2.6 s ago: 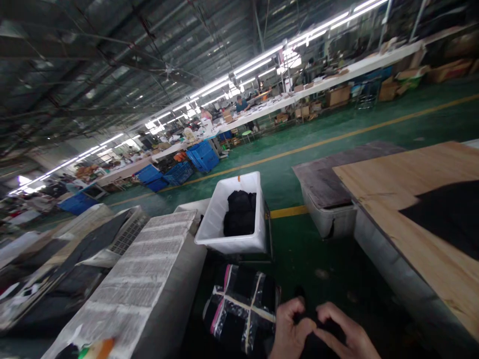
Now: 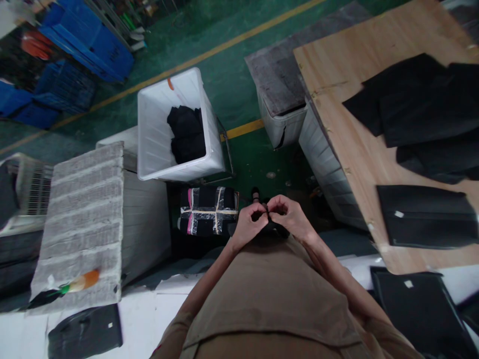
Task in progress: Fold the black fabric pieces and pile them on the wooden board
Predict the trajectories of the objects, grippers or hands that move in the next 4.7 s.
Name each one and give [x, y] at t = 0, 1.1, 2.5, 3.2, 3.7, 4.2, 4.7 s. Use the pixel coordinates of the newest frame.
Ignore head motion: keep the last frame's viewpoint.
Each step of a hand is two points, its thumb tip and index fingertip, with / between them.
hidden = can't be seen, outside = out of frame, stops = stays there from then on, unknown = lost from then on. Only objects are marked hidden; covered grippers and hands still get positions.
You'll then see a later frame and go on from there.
black fabric piece: [272, 224] [272, 223] [268, 220] [261, 215] stops
left hand: [266, 214]/[266, 219] [269, 218]/[267, 219] [273, 220]/[264, 221] [251, 209]/[246, 213] [242, 204]/[237, 209] stops
right hand: [269, 214]/[270, 209] [273, 214]/[275, 217] [272, 215]/[276, 218] [278, 211]/[279, 213] [282, 206]/[284, 214] [282, 205]/[289, 214] [282, 202]/[288, 210]

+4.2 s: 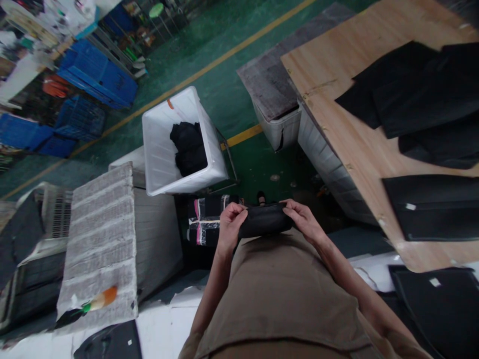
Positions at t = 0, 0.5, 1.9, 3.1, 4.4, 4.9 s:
black fabric piece: [265, 219] [266, 219] [264, 226] [263, 224] [275, 225] [277, 225]
left hand: [247, 211]/[241, 217] [245, 211]/[240, 217] [257, 214]/[255, 221] [264, 212]/[262, 218] [273, 220]/[273, 225] [271, 219]/[271, 226]
right hand: [284, 208]/[292, 217] [283, 206]/[291, 213] [266, 215]/[275, 216] [268, 220]/[272, 222] [275, 218]/[275, 213] [280, 231]/[280, 225]

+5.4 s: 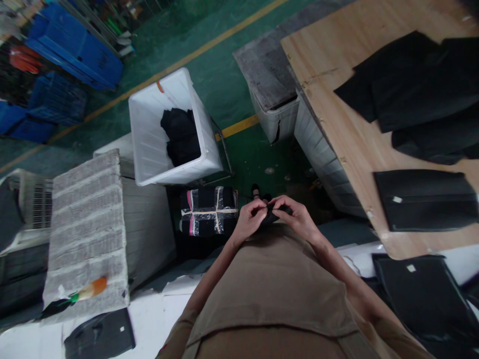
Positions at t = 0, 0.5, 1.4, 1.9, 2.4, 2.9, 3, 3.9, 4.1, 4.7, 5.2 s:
left hand: [266, 210]/[265, 216] [271, 217]/[269, 216] [267, 211]/[263, 219] [258, 208]/[252, 218] [255, 208]/[251, 217] [247, 204]/[242, 214] [245, 204]/[242, 213] [240, 202]/[240, 209] [236, 201]/[236, 208] [235, 200]/[238, 205] [260, 210]/[253, 214]
right hand: [274, 211]/[275, 212] [274, 210]/[275, 210] [270, 211]/[274, 212] [272, 208]/[277, 211] [273, 208]/[281, 211] [278, 206]/[285, 209] [278, 206]/[287, 209] [277, 200]/[291, 202] [287, 194]/[295, 201] [296, 194]/[292, 205] [289, 193]/[286, 204]

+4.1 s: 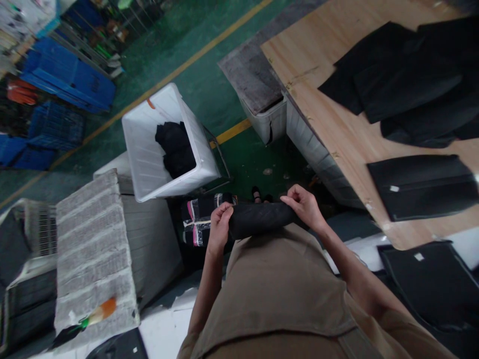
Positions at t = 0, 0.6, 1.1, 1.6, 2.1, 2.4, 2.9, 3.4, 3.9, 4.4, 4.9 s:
black fabric piece: [260, 218] [261, 216] [267, 216] [264, 216] [263, 217] [260, 220] [261, 220] [263, 218] [268, 215] [270, 215] [274, 211]
left hand: [232, 209]/[233, 215] [231, 208]/[235, 213] [257, 214]/[251, 219] [255, 211]/[251, 220] [256, 212]/[251, 221] [257, 211]/[252, 219] [258, 211]/[255, 219] [258, 210]/[255, 221] [264, 213]/[258, 218] [260, 208]/[254, 218] [263, 207]/[256, 218]
right hand: [281, 197]/[290, 202] [291, 195]/[288, 206] [283, 195]/[283, 206] [275, 211]/[278, 203] [274, 209]/[275, 208] [270, 214]/[270, 215] [271, 213]/[271, 212] [270, 207]/[277, 211] [267, 209]/[277, 210] [280, 200]/[283, 206] [284, 191]/[290, 204]

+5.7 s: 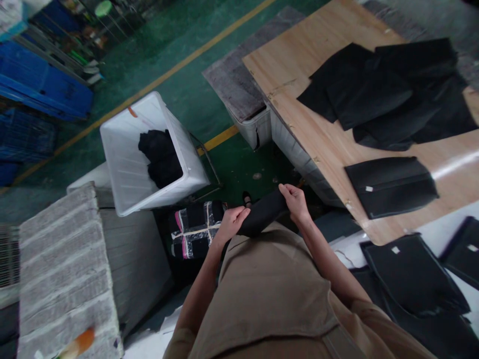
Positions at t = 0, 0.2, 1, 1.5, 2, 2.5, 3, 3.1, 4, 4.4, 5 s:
black fabric piece with white sticker: [391, 185] [391, 185] [391, 185] [386, 187] [264, 201] [256, 204] [252, 202] [253, 206] [257, 204] [265, 207] [265, 211]
left hand: [248, 211]/[240, 222] [248, 210]/[240, 222] [261, 216]/[258, 223] [267, 220]/[263, 226] [269, 208]/[269, 205] [240, 219]/[241, 211] [232, 210]/[230, 205] [233, 209]/[232, 205] [242, 206]/[229, 187] [246, 214]/[243, 208] [250, 203]/[255, 198]
right hand: [279, 184]/[287, 198] [281, 184]/[288, 197] [349, 163]/[353, 159] [355, 190]/[354, 192] [267, 221]/[268, 224] [282, 189]/[281, 187] [277, 197]/[281, 197] [273, 200]/[274, 196] [273, 212]/[281, 212] [285, 206]/[295, 208] [274, 200]/[279, 199]

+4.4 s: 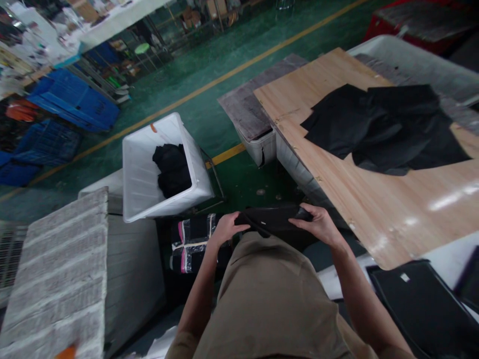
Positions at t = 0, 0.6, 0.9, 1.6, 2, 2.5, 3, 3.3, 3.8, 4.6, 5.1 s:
black fabric piece with white sticker: [269, 220] [270, 224] [262, 226] [257, 224] stops
left hand: [250, 226]/[248, 220] [256, 214]/[261, 210] [231, 208]/[225, 202] [232, 215]/[232, 227] [232, 215]/[231, 227] [235, 210]/[234, 217] [231, 213]/[232, 220] [230, 213]/[232, 219] [229, 213]/[231, 223] [222, 212]/[228, 222] [224, 214]/[230, 218]
right hand: [290, 220]/[299, 222] [279, 213]/[284, 213] [279, 213]/[278, 211] [280, 209]/[273, 213] [277, 211]/[282, 216] [275, 211]/[282, 215] [280, 212]/[285, 215] stops

